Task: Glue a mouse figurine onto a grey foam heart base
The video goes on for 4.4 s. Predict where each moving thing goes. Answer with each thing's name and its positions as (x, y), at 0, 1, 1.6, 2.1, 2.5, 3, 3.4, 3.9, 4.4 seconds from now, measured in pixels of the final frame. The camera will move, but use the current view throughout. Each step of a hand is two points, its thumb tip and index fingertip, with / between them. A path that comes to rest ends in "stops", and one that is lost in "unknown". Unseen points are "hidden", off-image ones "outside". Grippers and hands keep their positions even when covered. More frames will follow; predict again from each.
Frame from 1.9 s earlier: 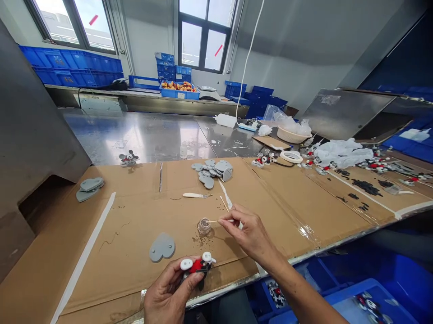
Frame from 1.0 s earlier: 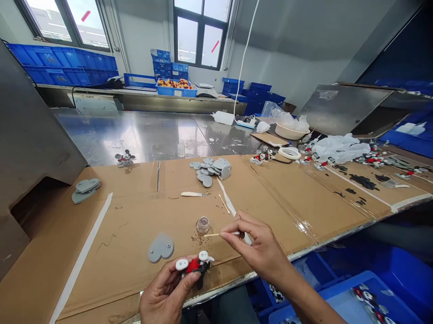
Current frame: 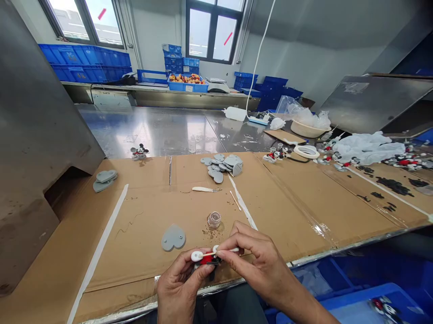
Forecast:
thin wooden glue swab: (218, 252) (227, 216) (228, 247) (221, 252) (228, 219) (229, 218) (235, 246) (236, 247) (232, 222)
right hand: (222, 247)/(219, 257) (235, 213)/(233, 222) (228, 240)/(226, 251) (226, 246)/(221, 257) (234, 216)/(232, 224) (235, 216)/(233, 224) (242, 241)/(242, 253) (242, 243)/(241, 255) (238, 220)/(236, 229)

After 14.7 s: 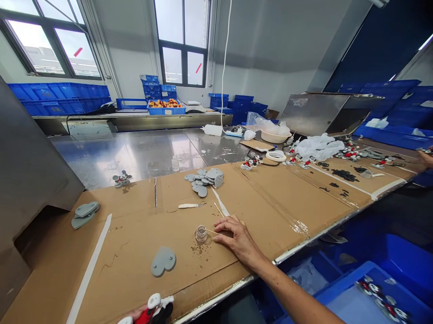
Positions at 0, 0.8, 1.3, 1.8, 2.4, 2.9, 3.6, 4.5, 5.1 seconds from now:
black, red and white mouse figurine: hidden outside (153, 291) (160, 252) (166, 250) (167, 248) (166, 251) stops
right hand: (214, 234)/(215, 232) outside (152, 292)/(151, 265) (161, 251)/(160, 232) (170, 255)/(177, 243) (170, 255)/(177, 246) (173, 252)/(177, 244) stops

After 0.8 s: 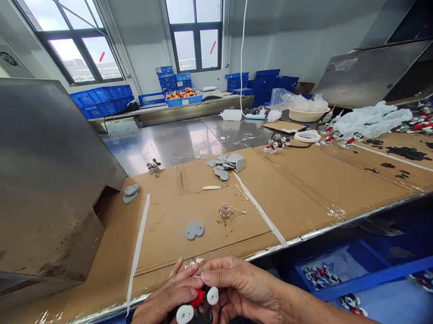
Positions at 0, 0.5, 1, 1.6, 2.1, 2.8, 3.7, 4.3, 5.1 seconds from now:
black, red and white mouse figurine: (198, 301) (190, 245) (192, 220) (196, 221) (197, 219) (196, 222) stops
right hand: (204, 274)/(197, 286) (191, 243)/(187, 228) (193, 219)/(190, 205) (200, 225)/(205, 217) (200, 225)/(205, 219) (202, 224)/(204, 217) (201, 224)/(204, 218) (201, 223)/(204, 218) (205, 224)/(203, 219)

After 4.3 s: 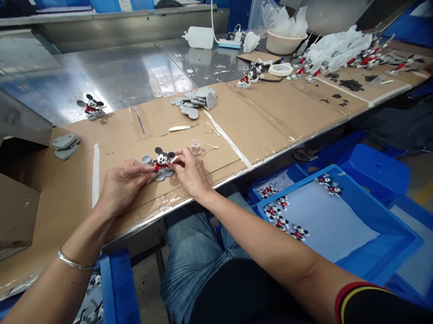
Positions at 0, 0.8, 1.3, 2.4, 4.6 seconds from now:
black, red and white mouse figurine: (161, 162) (159, 162) (162, 166) (161, 164) (162, 171)

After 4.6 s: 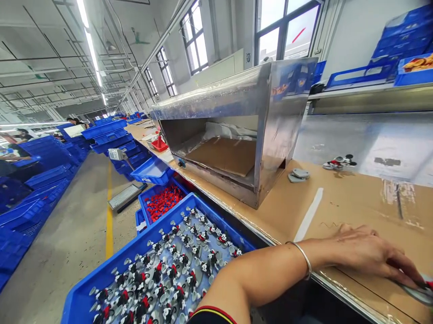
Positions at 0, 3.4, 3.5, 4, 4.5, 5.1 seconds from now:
black, red and white mouse figurine: (429, 286) hidden hidden hidden outside outside

